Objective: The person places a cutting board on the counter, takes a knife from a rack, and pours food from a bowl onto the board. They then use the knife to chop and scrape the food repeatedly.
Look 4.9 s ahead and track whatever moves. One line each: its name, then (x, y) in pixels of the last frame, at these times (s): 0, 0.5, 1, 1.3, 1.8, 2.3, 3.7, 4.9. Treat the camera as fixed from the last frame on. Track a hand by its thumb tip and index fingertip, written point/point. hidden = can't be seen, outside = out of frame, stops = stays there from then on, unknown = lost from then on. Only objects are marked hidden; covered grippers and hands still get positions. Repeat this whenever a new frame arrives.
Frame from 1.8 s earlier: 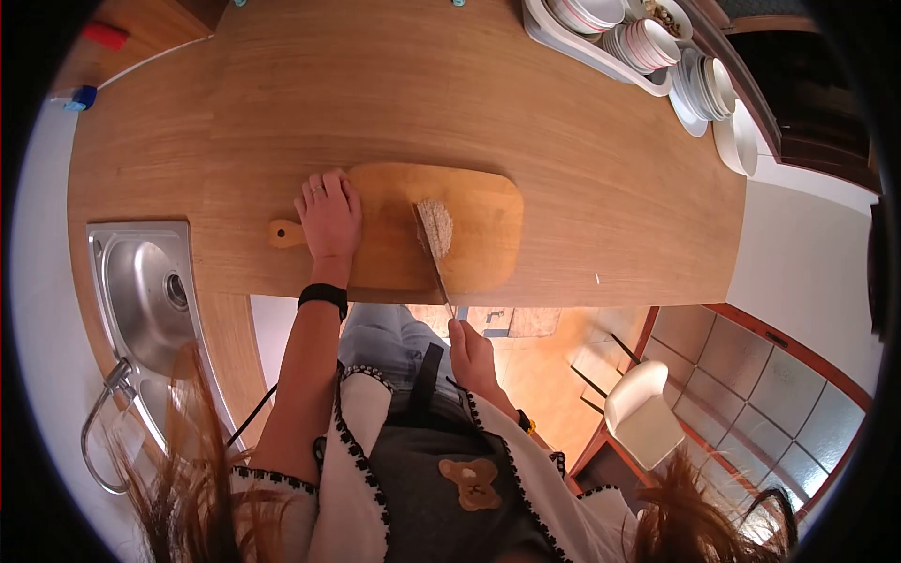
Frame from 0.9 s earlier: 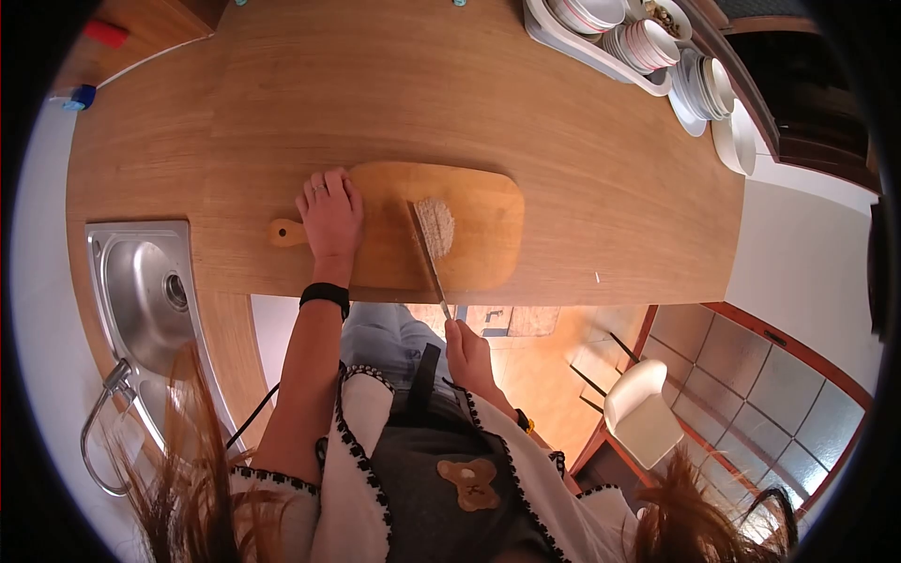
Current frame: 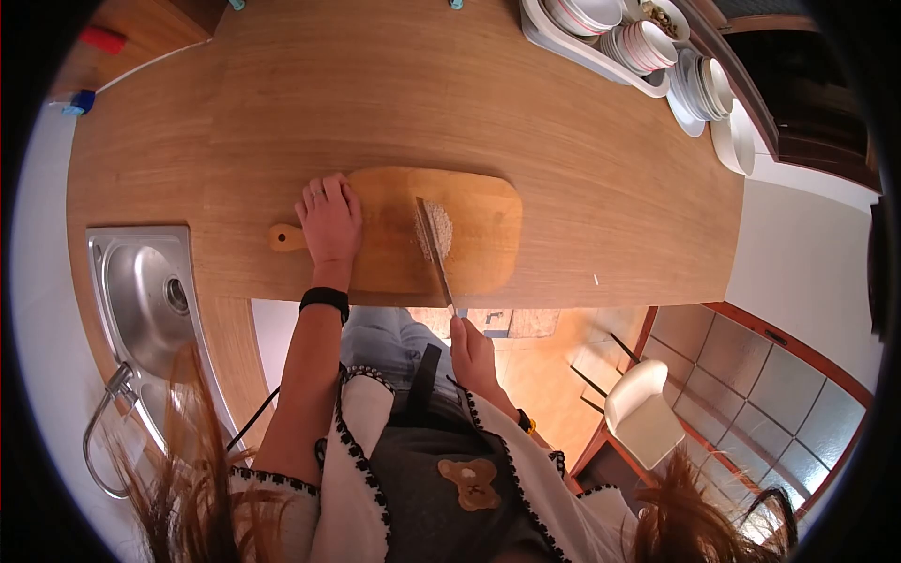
steel cleaver: (434, 251) (440, 252) (444, 251) (445, 252) (447, 252) (447, 254) (484, 255) (455, 245)
pile of pale minced food: (434, 231) (434, 231) (434, 231) (434, 231) (434, 231) (434, 231) (434, 231) (431, 254)
right hand: (455, 320)/(454, 340) (458, 321)/(456, 339) (460, 321)/(456, 338) (461, 321)/(458, 339) (463, 322)/(459, 340) (464, 322)/(460, 340) (488, 318)/(475, 345) (499, 275)/(522, 274)

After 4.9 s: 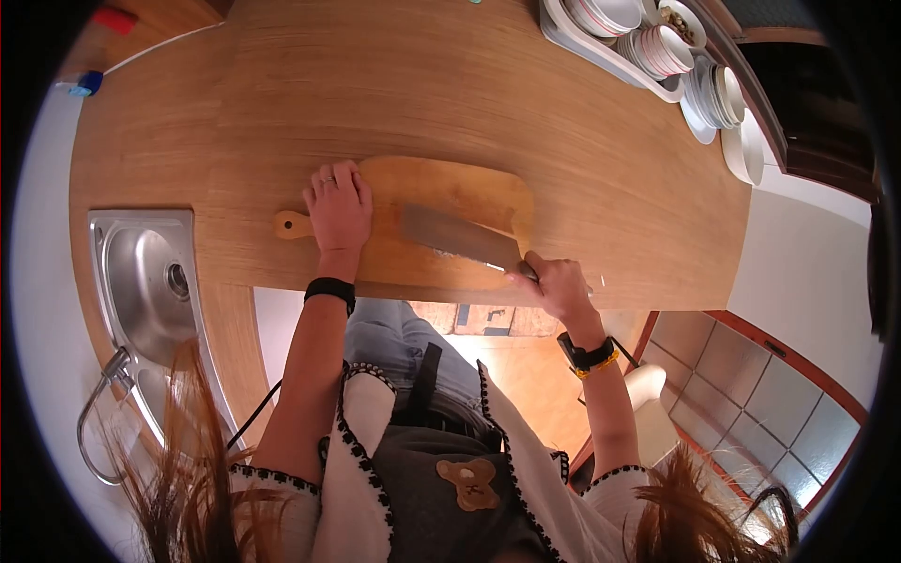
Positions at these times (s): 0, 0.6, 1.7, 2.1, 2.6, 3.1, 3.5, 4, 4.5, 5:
steel cleaver: (465, 241) (448, 243) (450, 245) (443, 250) (443, 245) (438, 230) (433, 224) (429, 211) (436, 216) (412, 219)
right hand: (509, 273)/(531, 273) (478, 310)/(476, 336) (473, 313)/(474, 335) (474, 312)/(479, 331) (479, 298)/(488, 317) (478, 279)/(497, 302) (481, 266)/(505, 293) (480, 251)/(507, 278) (462, 274)/(484, 265) (421, 288)/(426, 267)

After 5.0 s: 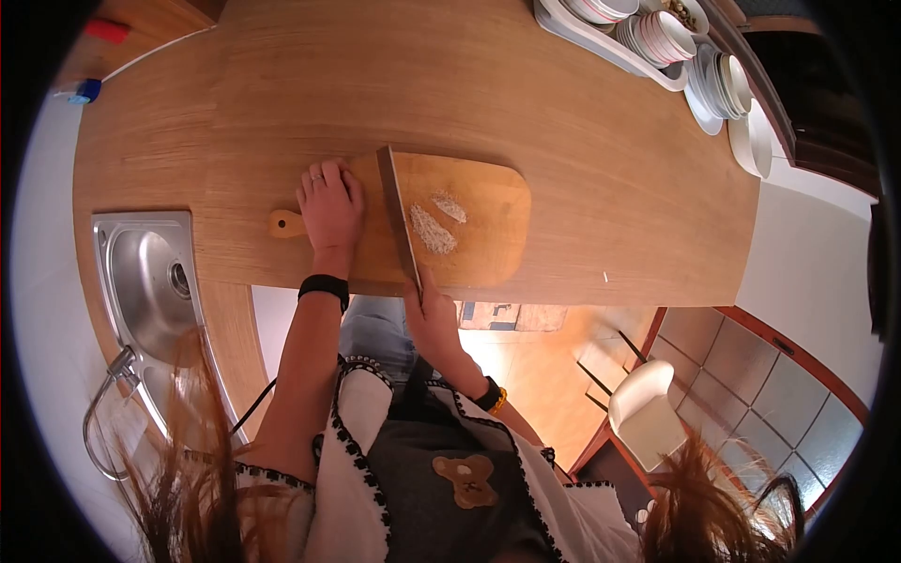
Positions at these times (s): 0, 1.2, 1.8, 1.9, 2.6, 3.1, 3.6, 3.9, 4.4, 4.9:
steel cleaver: (401, 214) (465, 224) (449, 215) (447, 216) (469, 225) (508, 245) (498, 226) (474, 218) (491, 233) (494, 237)
right hand: (411, 283)/(416, 262) (489, 273)/(491, 258) (466, 278)/(468, 266) (468, 276)/(471, 265) (479, 288)/(481, 281) (483, 295)/(477, 295) (444, 279)/(478, 264) (429, 272)/(458, 249) (464, 286)/(473, 271) (464, 282)/(479, 270)

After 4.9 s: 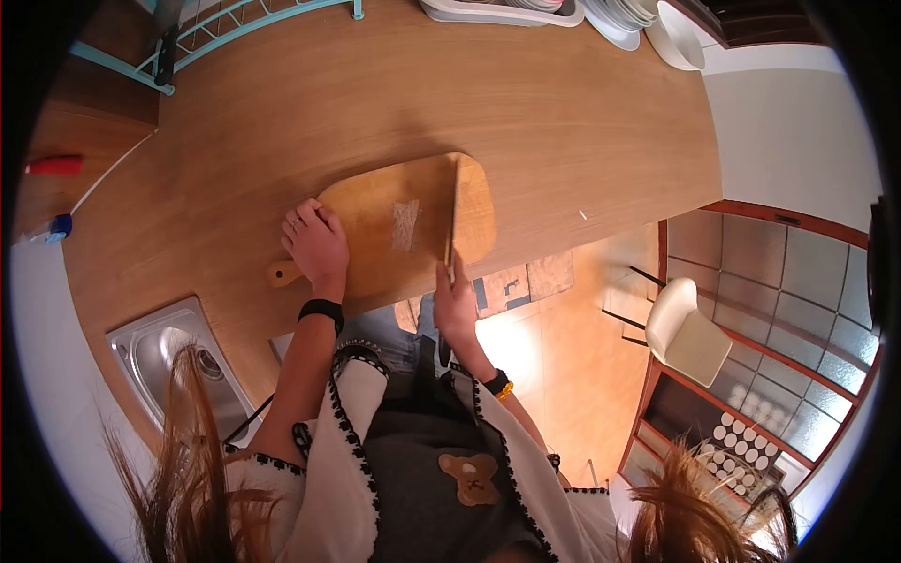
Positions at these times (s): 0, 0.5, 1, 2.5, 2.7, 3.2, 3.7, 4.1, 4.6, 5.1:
steel cleaver: (453, 217) (414, 219) (423, 220) (412, 226) (418, 225) (433, 222) (423, 222) (411, 225) (422, 221) (435, 224)
right hand: (441, 266)/(453, 252) (428, 274)/(434, 252) (426, 274)/(432, 259) (420, 283)/(427, 263) (421, 281)/(429, 263) (430, 280)/(437, 264) (424, 283)/(433, 263) (414, 284)/(422, 263) (422, 281)/(429, 263) (430, 281)/(438, 265)

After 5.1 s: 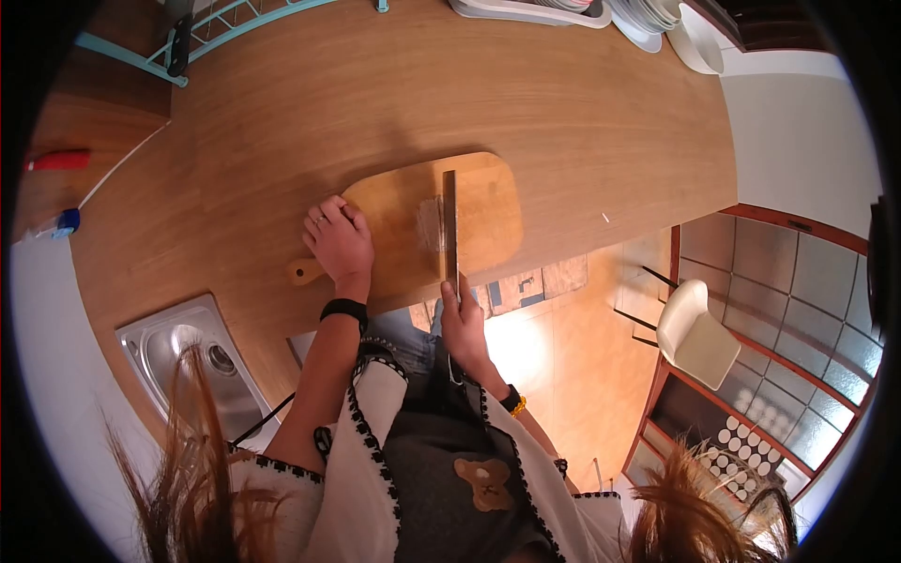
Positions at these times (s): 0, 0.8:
steel cleaver: (450, 227) (471, 225)
right hand: (444, 284)/(453, 267) (463, 281)/(466, 267)

